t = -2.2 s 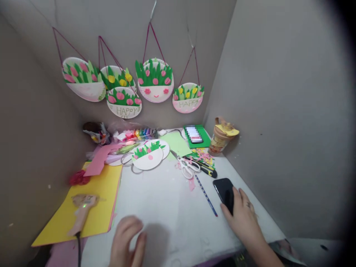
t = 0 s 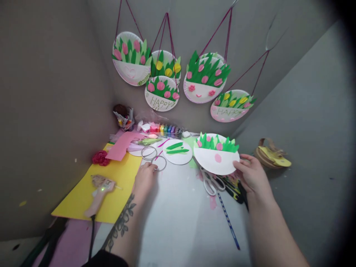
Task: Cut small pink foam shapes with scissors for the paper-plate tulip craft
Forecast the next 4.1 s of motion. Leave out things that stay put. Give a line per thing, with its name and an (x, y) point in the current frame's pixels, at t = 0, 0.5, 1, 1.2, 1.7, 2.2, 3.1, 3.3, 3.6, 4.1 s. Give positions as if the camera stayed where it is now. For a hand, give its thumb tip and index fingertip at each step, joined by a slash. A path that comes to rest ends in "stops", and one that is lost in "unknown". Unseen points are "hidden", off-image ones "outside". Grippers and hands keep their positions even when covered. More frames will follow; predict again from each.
unfinished paper-plate tulip basket: (216, 155) (212, 163) (181, 162) (182, 164) (182, 166) (169, 152) (175, 160) stops
small pink foam oval: (218, 158) (214, 166) (184, 167) (185, 169) (185, 173) (179, 171) (165, 168) (163, 167) (158, 164) (148, 166)
white-handled scissors: (210, 182) (210, 182) (210, 182) (210, 182) (210, 182) (210, 182) (210, 182) (208, 177) (208, 178) (222, 180)
left hand: (154, 170)/(157, 169) (156, 167)/(156, 164) (169, 171)/(167, 171) (171, 172)/(168, 173) (171, 174)/(168, 173) (160, 164)/(157, 165) (165, 168)/(167, 169) (162, 166)/(164, 168) (156, 162)/(156, 164) (144, 159)/(144, 160)
right hand: (232, 162)/(241, 156) (228, 170)/(235, 165) (195, 169)/(197, 163) (186, 171)/(186, 165) (185, 171)/(185, 170) (174, 187)/(169, 188) (196, 180)/(197, 178) (215, 184)/(219, 181) (211, 186)/(217, 182) (226, 188)/(231, 193)

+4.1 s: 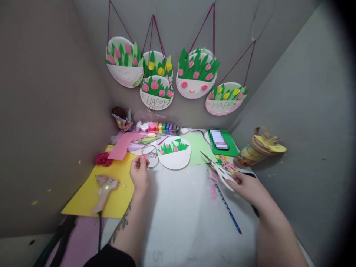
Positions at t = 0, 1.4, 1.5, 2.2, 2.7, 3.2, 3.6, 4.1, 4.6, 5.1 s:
small pink foam oval: (147, 162) (173, 168) stops
white-handled scissors: (219, 171) (180, 188) (180, 188) (180, 188) (181, 188) (181, 187) (181, 187) stops
left hand: (143, 157)/(143, 158) (176, 168)/(174, 169) (176, 168)/(174, 170) (175, 171)/(175, 174) stops
right hand: (224, 179)/(229, 183) (187, 202)/(182, 201) (187, 202)/(182, 202) (182, 206)/(183, 204) (182, 207)/(184, 205) (182, 209)/(185, 206) (183, 209)/(186, 206) (184, 209)/(186, 206) (185, 211)/(188, 207) (188, 209)/(190, 206)

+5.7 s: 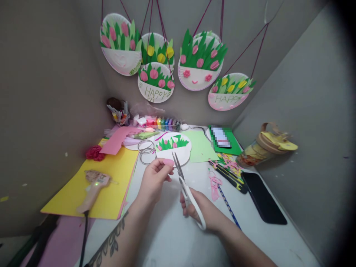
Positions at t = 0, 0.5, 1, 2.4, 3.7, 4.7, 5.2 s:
small pink foam oval: (169, 163) (171, 164) (172, 167) (170, 165) (175, 169) (186, 181) (176, 153)
white-handled scissors: (184, 184) (183, 185) (184, 184) (183, 185) (208, 165) (212, 170) (212, 170)
left hand: (173, 164)/(171, 165) (175, 165)/(174, 167) (178, 168)/(176, 171) (176, 168)/(174, 171) (179, 169)/(174, 173) (185, 182)/(184, 188) (158, 166)/(162, 167)
right hand: (182, 208)/(183, 203) (180, 209)/(181, 203) (181, 205)/(181, 202) (179, 207)/(182, 204) (204, 179)/(207, 179) (188, 182)/(187, 184) (173, 153)/(174, 156)

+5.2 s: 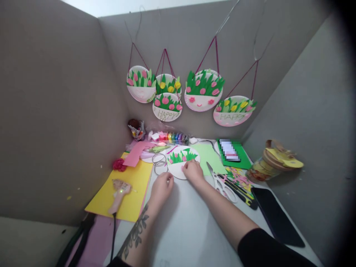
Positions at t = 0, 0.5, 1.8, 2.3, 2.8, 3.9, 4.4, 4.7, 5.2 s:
white-handled scissors: (219, 182) (219, 182) (219, 182) (217, 179) (236, 182) (200, 186) (201, 186) (202, 186) (206, 188)
pink foam sheet: (135, 154) (134, 147) (187, 203) (183, 180) (180, 178) (183, 175) (183, 176) stops
left hand: (171, 177)/(174, 178) (132, 161)/(135, 154) (186, 191)/(179, 180) (187, 172)/(182, 163) (175, 171)/(172, 164) (181, 175)/(177, 169) (184, 177)/(180, 171) stops
right hand: (184, 166)/(184, 168) (196, 178)/(196, 177) (196, 190)/(203, 185) (222, 191)/(225, 188) (228, 192)/(227, 191) (198, 199)/(192, 196) (200, 198)/(194, 195) (204, 201)/(195, 196) (206, 201)/(201, 199)

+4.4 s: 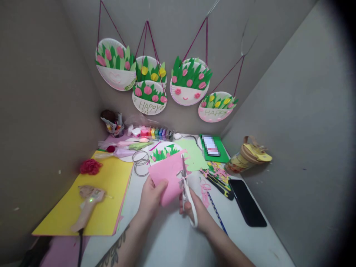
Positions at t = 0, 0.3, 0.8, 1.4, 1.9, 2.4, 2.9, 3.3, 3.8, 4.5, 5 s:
white-handled scissors: (186, 187) (188, 188) (191, 189) (195, 192) (198, 204) (190, 203) (189, 200) (189, 199) (189, 197) (196, 194) (203, 186)
pink foam sheet: (167, 176) (168, 176) (169, 178) (171, 196) (169, 188) (173, 195) (176, 196) (177, 203) (176, 201) (167, 194) (174, 191)
jagged pink foam scrap: hidden hidden (191, 161) hidden hidden (191, 187) stops
left hand: (168, 179)/(164, 172) (169, 180)/(166, 173) (169, 181)/(165, 172) (170, 185)/(169, 173) (167, 179)/(163, 169) (172, 184)/(168, 173) (173, 185)/(169, 174) (176, 185)/(173, 174) (177, 186)/(174, 177) (170, 184)/(168, 169) (176, 189)/(174, 178)
right hand: (185, 202)/(178, 197) (190, 205)/(179, 197) (192, 204)/(185, 200) (198, 208)/(191, 207) (197, 223)/(198, 218) (188, 225)/(185, 214) (186, 218)/(181, 204) (185, 215)/(180, 206) (186, 212)/(181, 204) (196, 212)/(189, 206) (188, 197)/(193, 189)

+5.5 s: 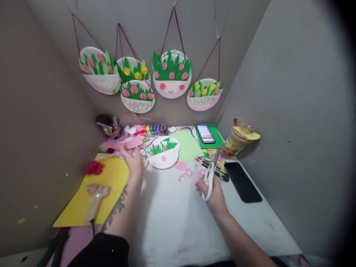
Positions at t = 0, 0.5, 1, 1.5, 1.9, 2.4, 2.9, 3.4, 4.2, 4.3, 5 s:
white-handled scissors: (211, 171) (213, 177) (190, 165) (184, 165) (175, 176) (169, 188) stops
small pink foam rectangle: (180, 166) (186, 167) (173, 170) (164, 169) (151, 162) (153, 166) (156, 170) stops
left hand: (151, 150)/(148, 145) (184, 162)/(186, 164) (174, 170)/(169, 167) (164, 170)/(164, 171) (151, 163)/(149, 164) (151, 168)/(145, 166) (154, 174)/(147, 169) stops
right hand: (197, 179)/(202, 179) (200, 184)/(205, 184) (181, 174)/(186, 169) (177, 174)/(181, 175) (175, 192)/(175, 188) (177, 209)/(172, 201) (170, 209)/(170, 202) (167, 207)/(168, 201) (167, 205)/(168, 201) (167, 205)/(169, 201) (172, 209)/(170, 201)

